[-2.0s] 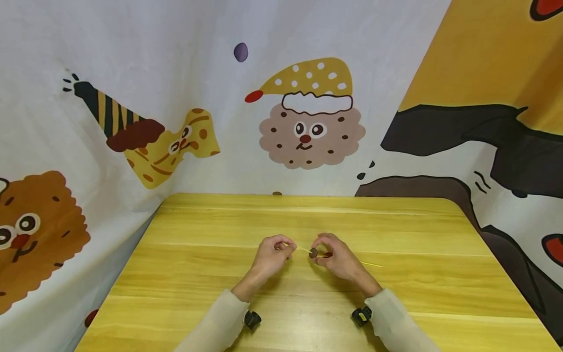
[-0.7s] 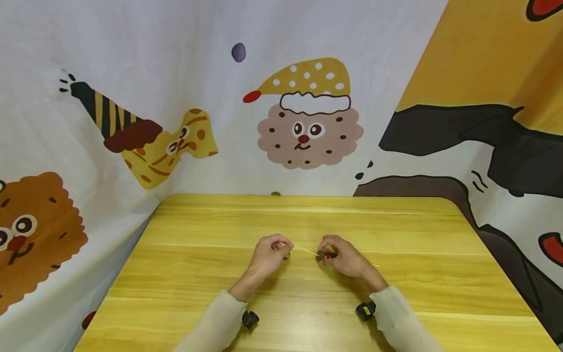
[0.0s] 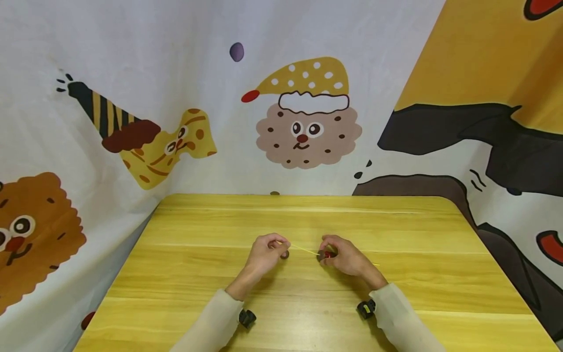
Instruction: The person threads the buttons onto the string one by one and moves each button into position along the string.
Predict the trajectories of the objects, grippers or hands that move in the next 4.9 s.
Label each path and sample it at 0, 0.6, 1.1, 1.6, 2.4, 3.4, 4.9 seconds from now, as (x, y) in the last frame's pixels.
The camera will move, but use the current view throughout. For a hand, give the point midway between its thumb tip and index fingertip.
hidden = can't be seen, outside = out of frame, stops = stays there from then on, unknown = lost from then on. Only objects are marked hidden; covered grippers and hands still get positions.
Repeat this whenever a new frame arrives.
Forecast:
left hand: (291, 246) (288, 246) (289, 246) (291, 246) (293, 246) (290, 247) (271, 261)
right hand: (324, 259) (325, 259) (326, 260) (324, 259) (300, 248) (301, 252) (302, 256)

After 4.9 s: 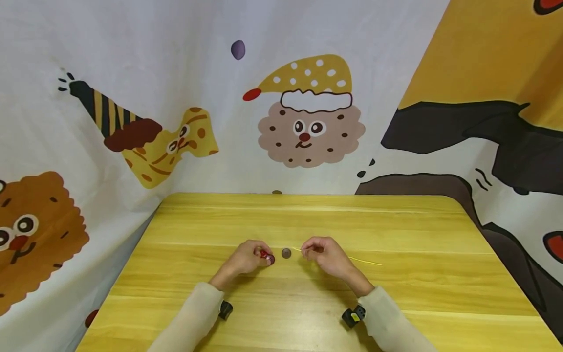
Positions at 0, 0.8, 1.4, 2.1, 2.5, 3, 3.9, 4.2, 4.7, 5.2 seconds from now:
round dark red button: (270, 259) (271, 259) (271, 257) (280, 248) (285, 244) (289, 244) (294, 245) stops
left hand: (272, 260) (272, 262) (272, 256) (280, 247) (286, 242) (291, 242) (295, 244) stops

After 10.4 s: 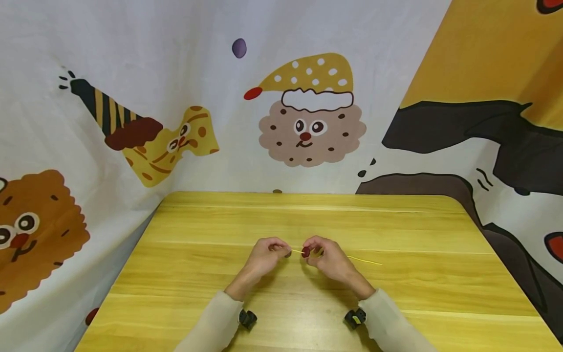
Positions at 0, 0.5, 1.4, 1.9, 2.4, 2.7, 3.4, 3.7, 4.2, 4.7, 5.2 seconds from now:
round dark red button: (306, 251) (309, 251) (311, 251) (314, 251) (317, 252) (318, 252) stops
right hand: (305, 256) (307, 256) (310, 256) (313, 255) (317, 256) (318, 257) (320, 257) (320, 258) (321, 258) (322, 259) (309, 252)

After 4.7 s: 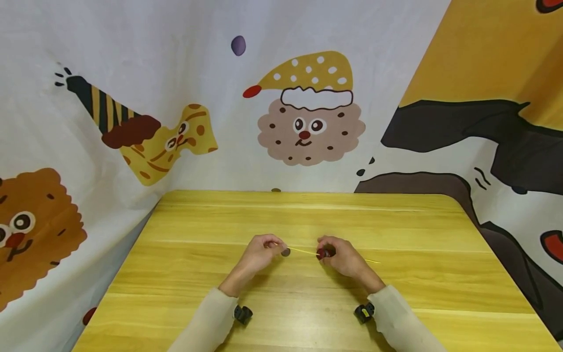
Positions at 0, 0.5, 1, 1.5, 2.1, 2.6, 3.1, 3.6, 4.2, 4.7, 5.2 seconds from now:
right hand: (321, 257) (308, 251) (296, 249) (301, 251) stops

